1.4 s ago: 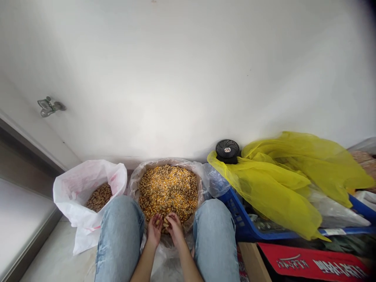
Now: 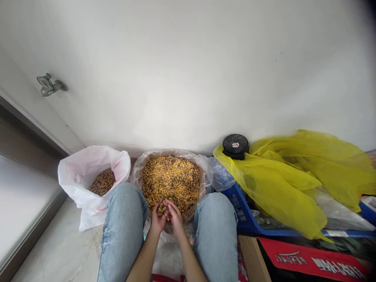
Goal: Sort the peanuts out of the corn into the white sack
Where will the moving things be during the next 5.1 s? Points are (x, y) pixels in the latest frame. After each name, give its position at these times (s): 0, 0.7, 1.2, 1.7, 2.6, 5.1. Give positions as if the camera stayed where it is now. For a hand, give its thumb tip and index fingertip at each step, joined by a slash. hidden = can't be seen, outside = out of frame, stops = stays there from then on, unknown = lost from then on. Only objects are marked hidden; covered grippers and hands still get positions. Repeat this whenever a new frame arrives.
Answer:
right hand: (171, 206)/(167, 201) (169, 205)/(169, 191) (175, 209)/(173, 200) unknown

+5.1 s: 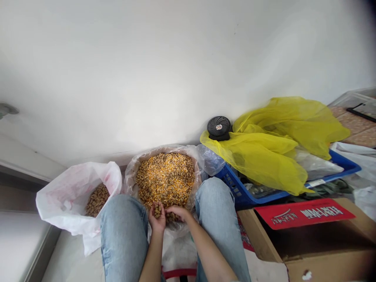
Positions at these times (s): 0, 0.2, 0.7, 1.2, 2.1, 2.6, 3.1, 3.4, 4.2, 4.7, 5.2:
handful of peanuts: (157, 211) (157, 212) (157, 211) (157, 211) (157, 210) (153, 200) hidden hidden hidden hidden hidden
large handful of peanuts: (171, 216) (172, 217) (171, 209) (172, 200) (171, 200) (174, 197) (172, 199) (172, 194) (93, 175) hidden hidden
left hand: (154, 208)/(153, 204) (154, 208)/(153, 204) (154, 208)/(153, 204) (155, 208)/(154, 204) (154, 206)/(154, 203) (150, 198)/(148, 192) (93, 188)/(100, 181) (136, 182)/(135, 179) unknown
right hand: (166, 213)/(165, 214) (166, 212)/(165, 214) (170, 200)/(166, 203) (176, 192)/(173, 190) (176, 193)/(172, 187) (180, 193)/(176, 186) (178, 193)/(174, 188) (177, 189)/(174, 184) (102, 162)/(93, 168) (172, 162)/(166, 162) (173, 200)/(170, 190)

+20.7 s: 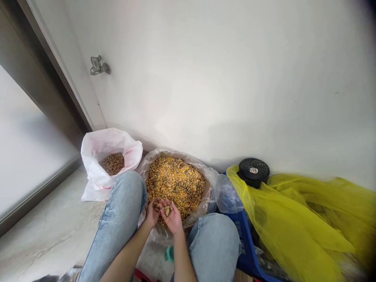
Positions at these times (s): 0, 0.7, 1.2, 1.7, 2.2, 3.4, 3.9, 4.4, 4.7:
small handful of peanuts: (166, 209) (168, 207) (166, 208) (163, 207) (156, 208) (153, 203) stops
right hand: (172, 203)/(167, 200) (175, 203)/(172, 200) (174, 202)/(171, 200) (173, 201)/(168, 199) (175, 202)/(169, 197) (171, 207)/(169, 215) unknown

